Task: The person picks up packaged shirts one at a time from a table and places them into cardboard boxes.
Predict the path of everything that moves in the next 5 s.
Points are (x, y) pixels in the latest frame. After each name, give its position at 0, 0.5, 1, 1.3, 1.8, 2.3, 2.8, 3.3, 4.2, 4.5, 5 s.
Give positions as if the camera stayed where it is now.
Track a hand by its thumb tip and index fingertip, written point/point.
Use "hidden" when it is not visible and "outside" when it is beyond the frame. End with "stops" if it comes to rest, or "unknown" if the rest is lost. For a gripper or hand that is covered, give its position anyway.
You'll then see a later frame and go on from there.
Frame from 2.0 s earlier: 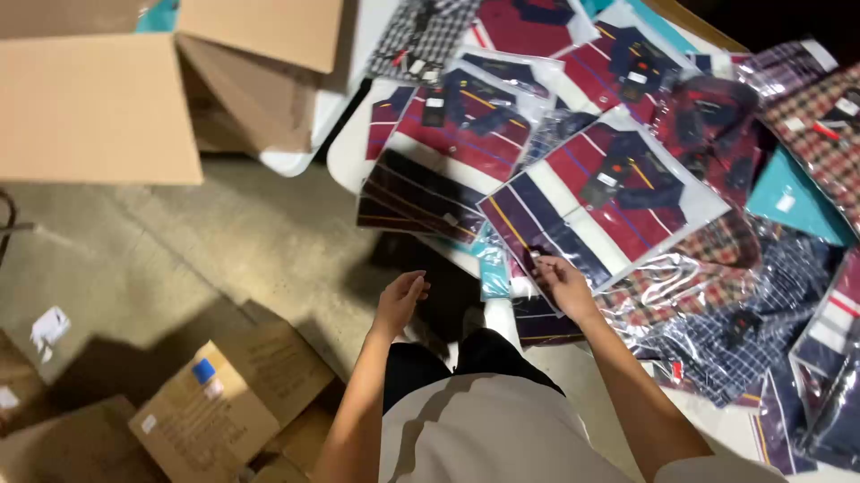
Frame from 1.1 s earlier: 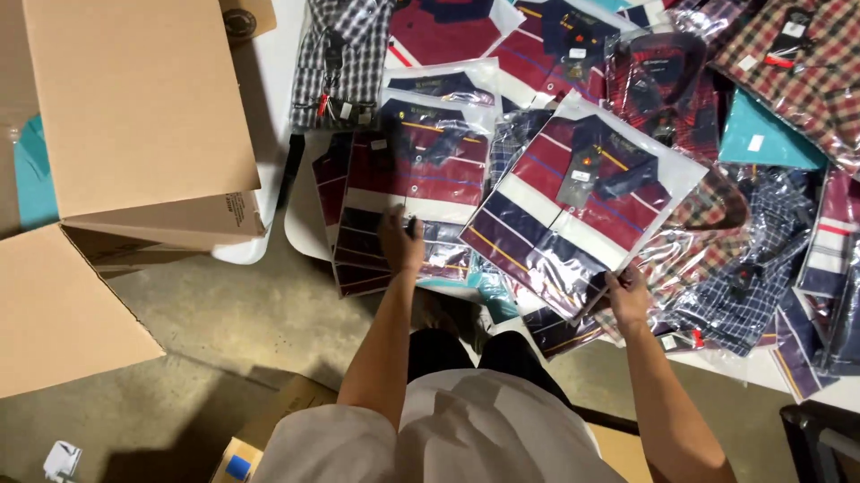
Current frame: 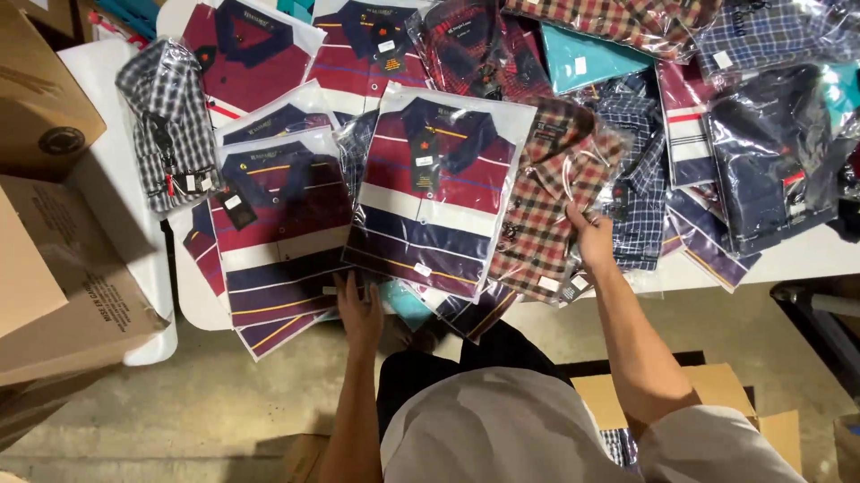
red and beige plaid shirt in plastic: (554, 197) (542, 265) (511, 310) (583, 327) (838, 432) outside outside outside outside outside (642, 448)
left hand: (373, 284)/(350, 269) (449, 266)/(461, 251) (470, 315)/(467, 313) (514, 311)/(506, 319) (792, 387)/(766, 371) outside outside outside outside (692, 471)/(691, 469) (664, 442)/(665, 440)
right hand: (556, 198)/(557, 212) (564, 284)/(563, 288) (554, 327)/(554, 323) (620, 355)/(614, 356) (835, 458)/(819, 452) outside outside outside outside (642, 476)/(634, 472) (611, 439)/(603, 437)

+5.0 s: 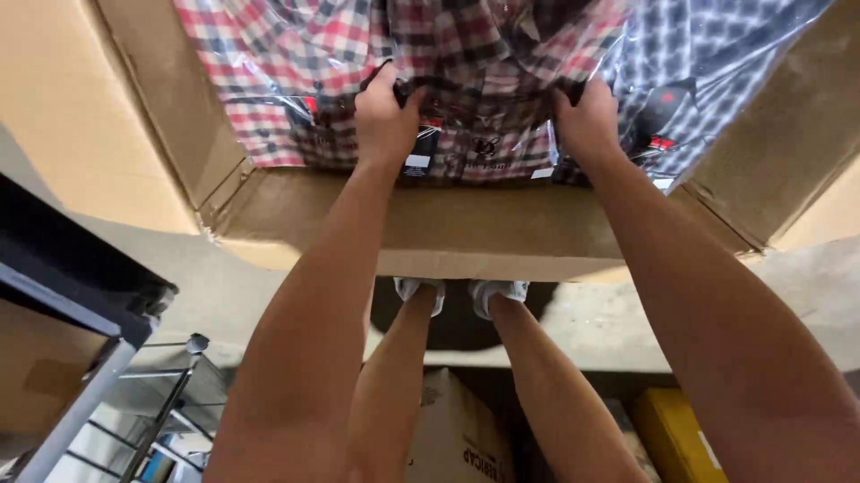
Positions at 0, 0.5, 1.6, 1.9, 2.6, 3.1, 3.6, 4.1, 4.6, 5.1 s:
red and beige plaid shirt in plastic: (490, 67) (475, 57) stops
left hand: (421, 87)/(414, 86) (361, 219)/(368, 224) outside outside outside outside outside outside unknown
right hand: (557, 89)/(567, 81) (542, 237)/(528, 216) outside outside outside outside outside outside outside unknown

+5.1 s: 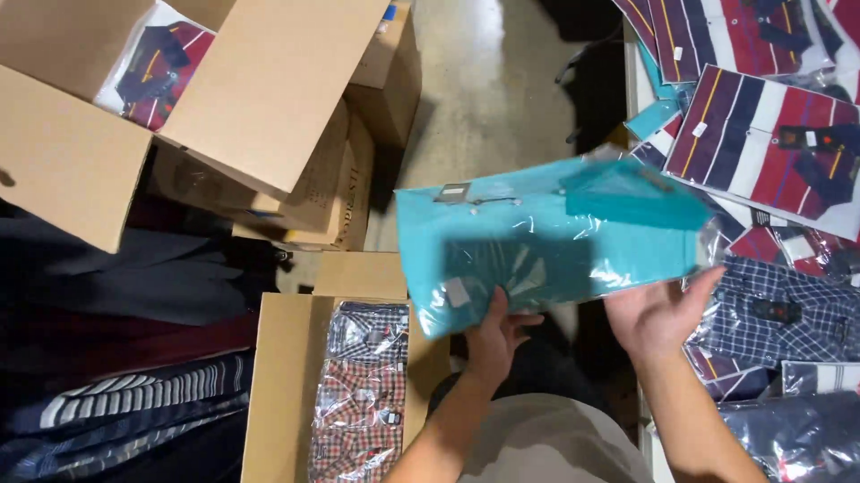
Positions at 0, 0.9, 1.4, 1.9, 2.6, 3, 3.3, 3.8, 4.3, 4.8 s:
teal polo shirt in plastic: (551, 241) (639, 76) outside outside outside outside outside outside outside outside
left hand: (500, 290)/(509, 284) (545, 59)/(543, 62) outside outside outside outside outside outside outside outside
right hand: (722, 270)/(660, 198) (742, 8)/(723, 11) outside outside outside outside outside outside outside outside

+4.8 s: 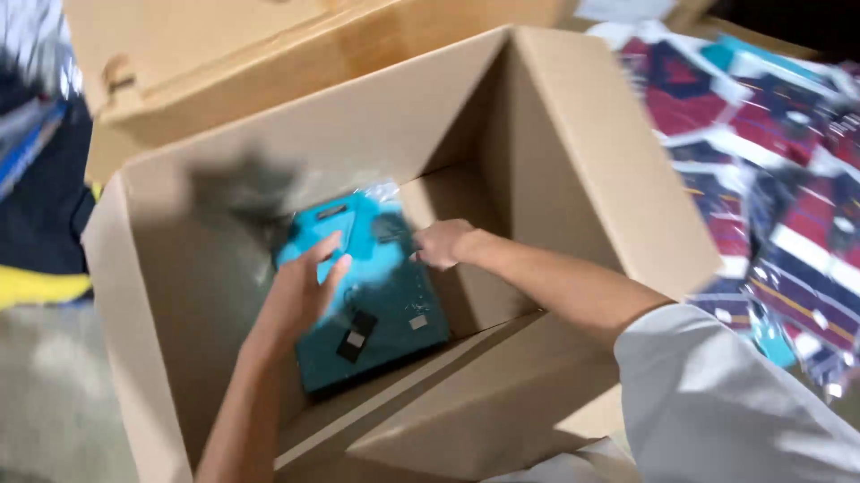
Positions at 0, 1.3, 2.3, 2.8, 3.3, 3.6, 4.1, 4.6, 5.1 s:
maroon, white and navy striped polo in plastic: (712, 221) (712, 221) (679, 247) outside outside outside outside outside outside
left hand: (345, 263)/(339, 235) (696, 296)/(673, 284) (644, 238)/(623, 252) outside outside outside outside outside outside
right hand: (414, 255)/(426, 254) (756, 346)/(740, 342) (694, 327)/(689, 322) (787, 288)/(765, 301) outside outside outside outside outside

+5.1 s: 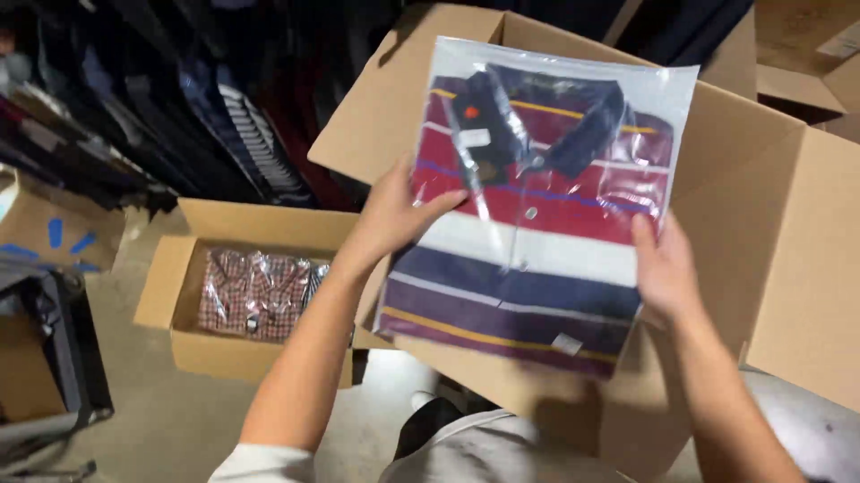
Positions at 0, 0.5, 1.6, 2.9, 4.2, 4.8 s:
maroon, white and navy striped polo in plastic: (531, 208) (542, 184) (536, 158) hidden hidden hidden
left hand: (467, 199)/(435, 172) (498, 178)/(473, 143) (506, 156)/(501, 128) outside outside outside
right hand: (639, 218)/(635, 200) (576, 196)/(579, 198) (512, 208)/(541, 223) (312, 450)/(315, 442) outside outside

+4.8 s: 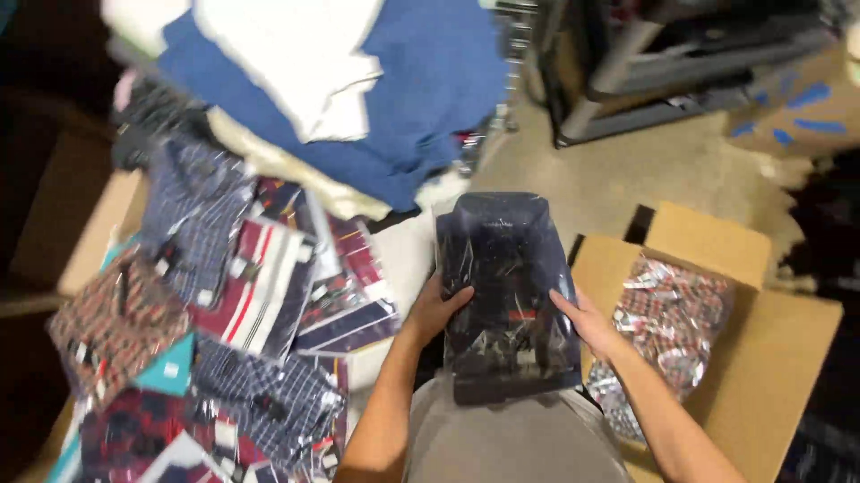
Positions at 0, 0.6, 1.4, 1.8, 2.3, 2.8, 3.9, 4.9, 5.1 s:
dark navy shirt in plastic: (508, 295) (680, 347) (675, 329) (679, 320) (657, 302) (682, 296) (682, 296) hidden hidden
left hand: (470, 284)/(451, 262) (620, 306)/(612, 297) (641, 294)/(636, 285) (652, 285)/(645, 283) (643, 275)/(659, 272) (626, 277)/(629, 273) (528, 237)/(533, 234) (355, 304)/(352, 295) (362, 316)/(359, 308)
right hand: (557, 291)/(554, 278) (685, 380)/(678, 383) (625, 362)/(619, 357) (628, 343)/(628, 342) (635, 318)/(637, 320) (606, 324)/(598, 324) (624, 277)/(606, 277) (304, 239)/(303, 223) (276, 241)/(296, 216)

